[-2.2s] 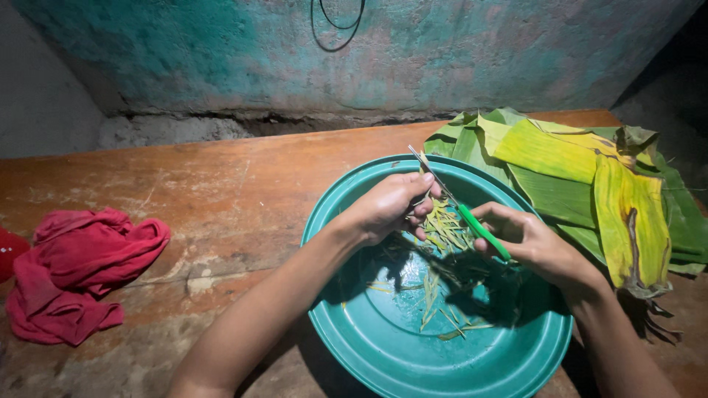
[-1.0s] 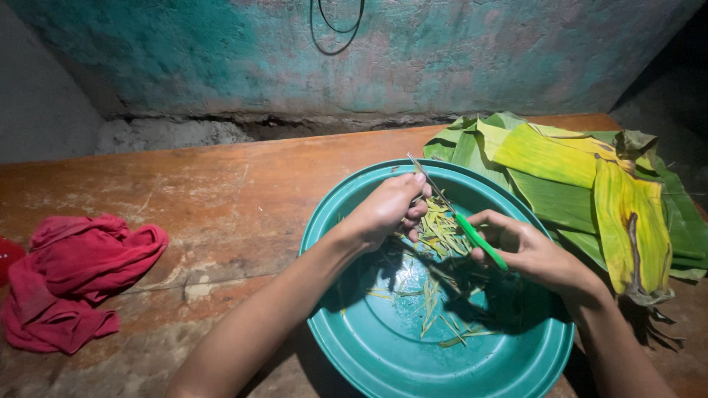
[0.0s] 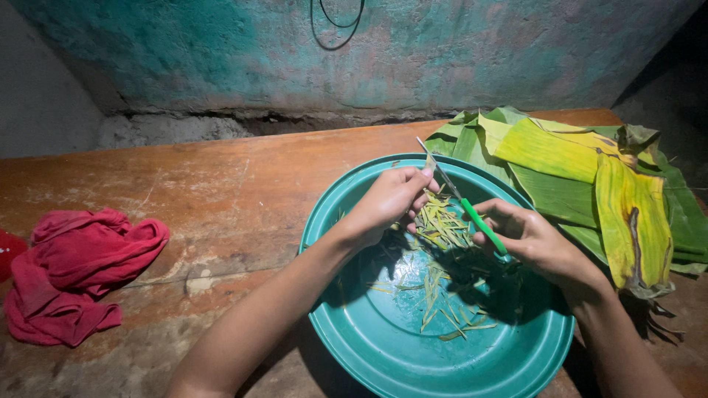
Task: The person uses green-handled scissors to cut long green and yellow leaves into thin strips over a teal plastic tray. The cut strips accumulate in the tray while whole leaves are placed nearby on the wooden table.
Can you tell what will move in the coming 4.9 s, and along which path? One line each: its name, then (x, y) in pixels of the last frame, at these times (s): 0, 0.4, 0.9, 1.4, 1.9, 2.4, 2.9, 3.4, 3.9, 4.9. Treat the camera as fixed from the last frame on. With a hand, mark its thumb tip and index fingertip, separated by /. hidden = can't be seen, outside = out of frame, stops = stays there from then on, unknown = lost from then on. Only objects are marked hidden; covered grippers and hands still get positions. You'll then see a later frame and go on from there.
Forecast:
green-handled scissors: (467, 206) (468, 207) (464, 210) (465, 211) (463, 213) (463, 205) (463, 206) (467, 206) (501, 181) (657, 188)
yellow banana leaf with brown streak: (632, 223) (632, 223) (632, 223) (632, 223) (632, 223) (632, 223) (632, 223) (632, 223) (632, 223) (626, 174)
left hand: (428, 172)/(434, 193) (429, 172)/(434, 193) (425, 169)/(430, 188) (417, 172)/(427, 183) (419, 175)/(424, 188) (423, 174)/(429, 188) (423, 166)/(427, 184) (424, 167)/(427, 179) (447, 204)/(428, 187) (497, 215)/(472, 203)
right hand: (480, 241)/(466, 219) (479, 237)/(465, 224) (481, 243)/(463, 222) (479, 239)/(464, 227) (470, 246)/(460, 217) (472, 239)/(466, 212) (473, 239)/(466, 210) (476, 240)/(465, 218) (499, 217)/(491, 196) (645, 181)/(678, 166)

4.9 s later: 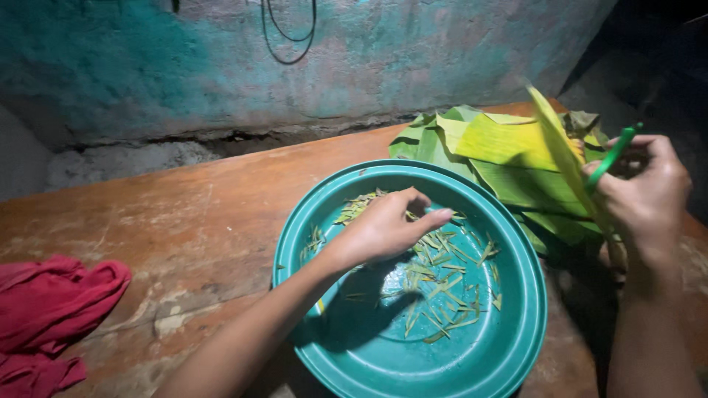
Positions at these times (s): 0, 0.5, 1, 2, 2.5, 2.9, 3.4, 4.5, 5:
green-handled scissors: (597, 175) (527, 209) (523, 207) (511, 201) stops
yellow banana leaf with brown streak: (569, 164) (425, 273) (382, 295) (412, 286) (386, 294) (379, 287) (386, 255) (384, 276) (407, 283)
wide tapered yellow leaf strip: hidden hidden hidden hidden hidden (427, 279) (465, 249) (561, 190) (561, 190)
left hand: (453, 217)/(431, 206) (398, 188)/(417, 174) (415, 204)/(426, 212) (415, 195)/(424, 206) (422, 217)/(402, 233) (404, 192)/(422, 206) (338, 146)/(366, 149) (390, 189)/(398, 181) (395, 193)/(402, 192)
right hand: (588, 167)/(615, 151) (506, 230)/(509, 202) (460, 179)/(456, 174) (452, 152)/(454, 155) (467, 156)/(467, 158) (494, 162)/(484, 174) (477, 237)/(464, 210) (604, 173)/(634, 168) (404, 195)/(408, 199)

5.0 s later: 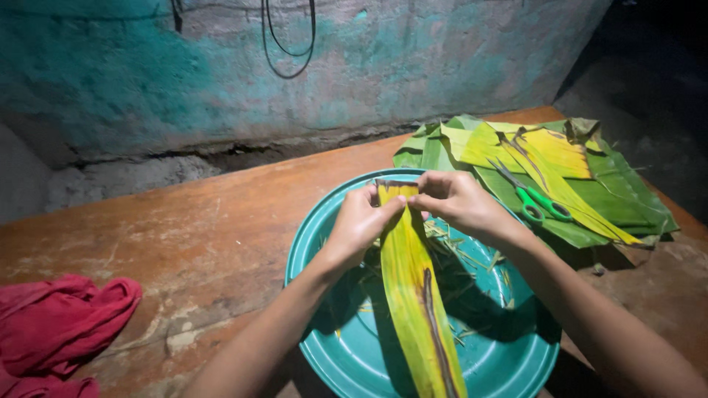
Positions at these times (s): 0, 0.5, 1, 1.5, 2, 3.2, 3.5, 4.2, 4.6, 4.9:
yellow banana leaf with brown streak: (418, 287) (432, 266) (407, 235) (366, 291) (391, 287) (419, 217) (425, 224) (346, 272) (366, 273) (367, 273)
narrow yellow leaf strip with forked end: hidden (452, 204) (604, 177) (628, 196) (432, 295) stops
narrow yellow leaf strip with brown edge: hidden hidden hidden hidden hidden (488, 190) (617, 199) (420, 299) stops
left hand: (403, 199)/(409, 198) (385, 178)/(396, 190) (368, 180)/(379, 190) (394, 195)/(403, 211) (402, 194)/(396, 198) (385, 176)/(388, 182) (376, 171)/(383, 177) (395, 189)/(401, 201) (389, 189)/(396, 196) (390, 187)/(398, 193)
right hand: (412, 201)/(416, 205) (467, 169)/(460, 168) (666, 164)/(672, 163) (640, 160)/(627, 154) (436, 193)/(434, 166) (546, 150)/(541, 149) (658, 149)/(652, 148) (494, 200)/(484, 189) (535, 227)/(551, 212) (537, 233)/(551, 202)

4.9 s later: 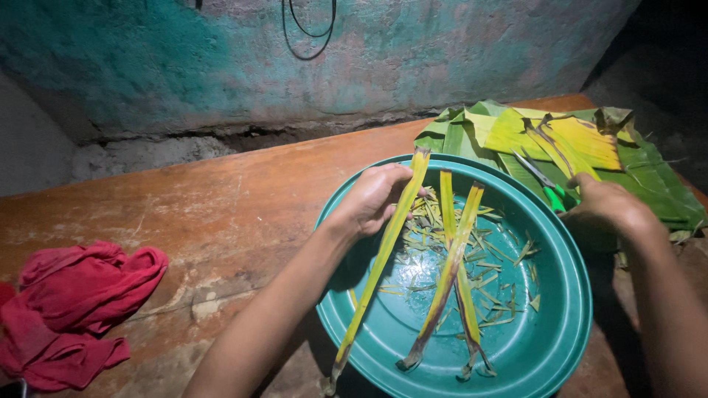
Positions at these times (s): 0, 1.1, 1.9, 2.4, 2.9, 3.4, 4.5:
green-handled scissors: (552, 190) (471, 194) (469, 200) (466, 204) (469, 201) (464, 207) (469, 202)
yellow banana leaf with brown streak: (384, 256) (396, 266) (400, 263) (400, 266) (404, 267) (405, 269) (417, 260)
left hand: (409, 172)/(417, 178) (422, 175)/(423, 181) (421, 172)/(421, 182) (420, 171)/(422, 181) (420, 168)/(420, 179) (419, 169)/(420, 179) (424, 178)/(435, 186)
right hand: (558, 222)/(573, 191) (490, 215)/(472, 218) (488, 224)/(470, 228) (481, 237)/(467, 229) (488, 225)/(464, 225) (479, 235)/(466, 230) (488, 226)/(464, 222)

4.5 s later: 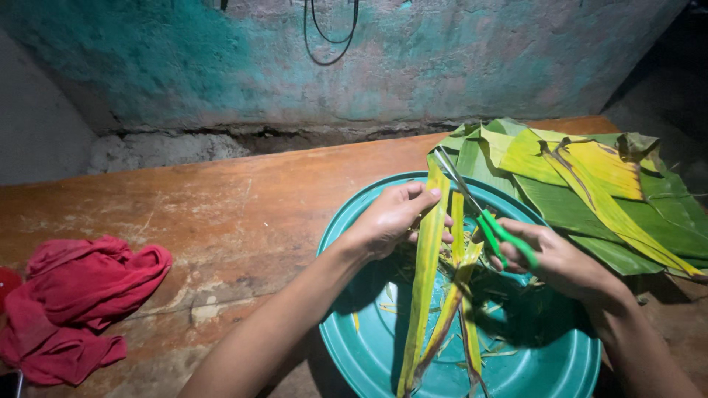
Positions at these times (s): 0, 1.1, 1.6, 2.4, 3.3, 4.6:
left hand: (437, 190)/(448, 199) (437, 185)/(444, 202) (444, 196)/(450, 214) (439, 189)/(449, 202) (440, 191)/(445, 206) (442, 193)/(449, 212)
right hand: (501, 246)/(476, 238) (492, 257)/(471, 242) (496, 257)/(476, 244) (493, 261)/(472, 247) (495, 258)/(476, 249) (496, 255)/(472, 241)

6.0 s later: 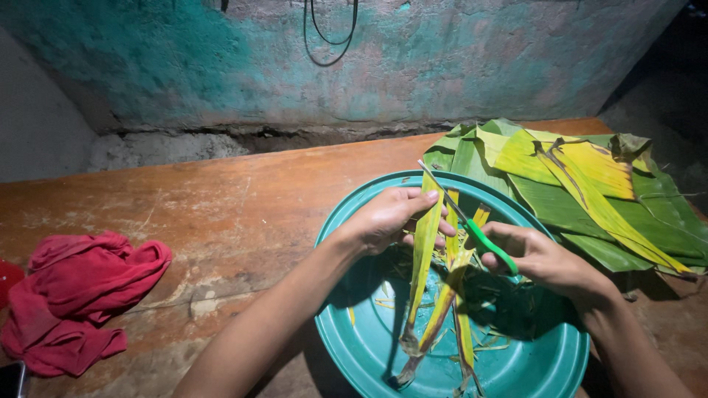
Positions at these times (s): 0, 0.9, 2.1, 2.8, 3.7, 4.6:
yellow banana leaf with brown streak: (421, 254) (422, 242) (422, 247) (426, 236) (424, 235) (427, 226)

